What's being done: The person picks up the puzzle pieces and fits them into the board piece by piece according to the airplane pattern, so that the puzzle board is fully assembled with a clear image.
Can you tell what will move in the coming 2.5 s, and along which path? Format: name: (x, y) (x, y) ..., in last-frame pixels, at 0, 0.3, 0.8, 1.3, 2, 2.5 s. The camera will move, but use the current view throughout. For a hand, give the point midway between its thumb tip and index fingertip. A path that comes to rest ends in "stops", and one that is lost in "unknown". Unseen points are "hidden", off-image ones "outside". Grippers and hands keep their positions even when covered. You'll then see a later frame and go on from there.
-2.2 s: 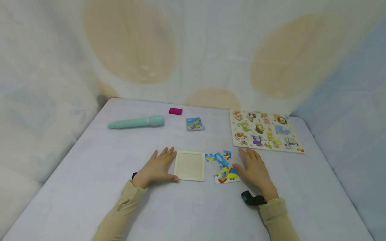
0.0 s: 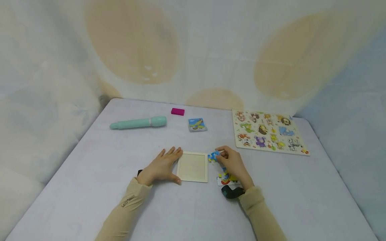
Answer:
blue sky corner puzzle piece: (215, 155) (206, 155) (192, 159) (186, 160) stops
right hand: (216, 153) (207, 152) (193, 157) (188, 157) (185, 156) (188, 154)

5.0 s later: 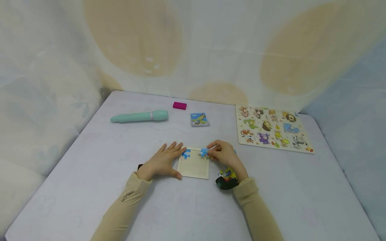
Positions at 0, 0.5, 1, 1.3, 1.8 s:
blue cloud edge puzzle piece: (204, 153) (193, 153) stops
right hand: (209, 150) (197, 150) stops

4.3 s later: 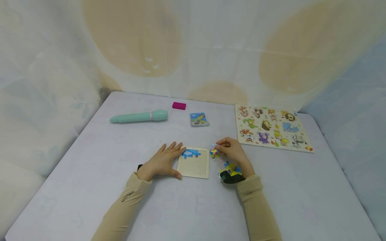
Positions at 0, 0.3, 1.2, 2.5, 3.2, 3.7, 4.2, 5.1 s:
red airplane tail puzzle piece: (213, 150) (209, 152) (202, 155) (203, 155) (203, 155) (203, 155) hidden hidden
blue and yellow edge puzzle piece: hidden hidden hidden hidden (214, 154) (216, 153) (198, 152) (185, 159)
right hand: (217, 146) (212, 147) (204, 151) (207, 148) (217, 154) (220, 151) (203, 148) (189, 156)

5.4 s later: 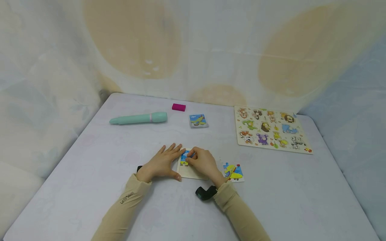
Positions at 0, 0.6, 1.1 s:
right hand: (188, 159) (188, 159) (196, 152)

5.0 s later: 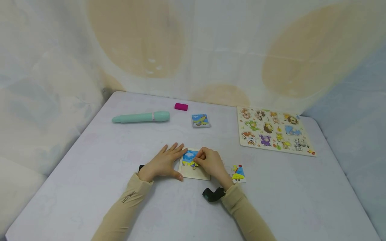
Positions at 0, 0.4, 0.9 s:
right hand: (196, 159) (196, 160) (207, 153)

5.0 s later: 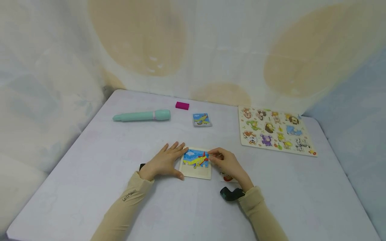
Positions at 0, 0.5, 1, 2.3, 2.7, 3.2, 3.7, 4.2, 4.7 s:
white and red corner puzzle piece: (224, 177) (224, 177) (225, 176) (225, 172) (220, 164) (201, 156) (189, 165) (186, 168) (186, 170)
right hand: (210, 157) (225, 165) (227, 176) (226, 167) (222, 160) (202, 152) (190, 161) (186, 165) (191, 159)

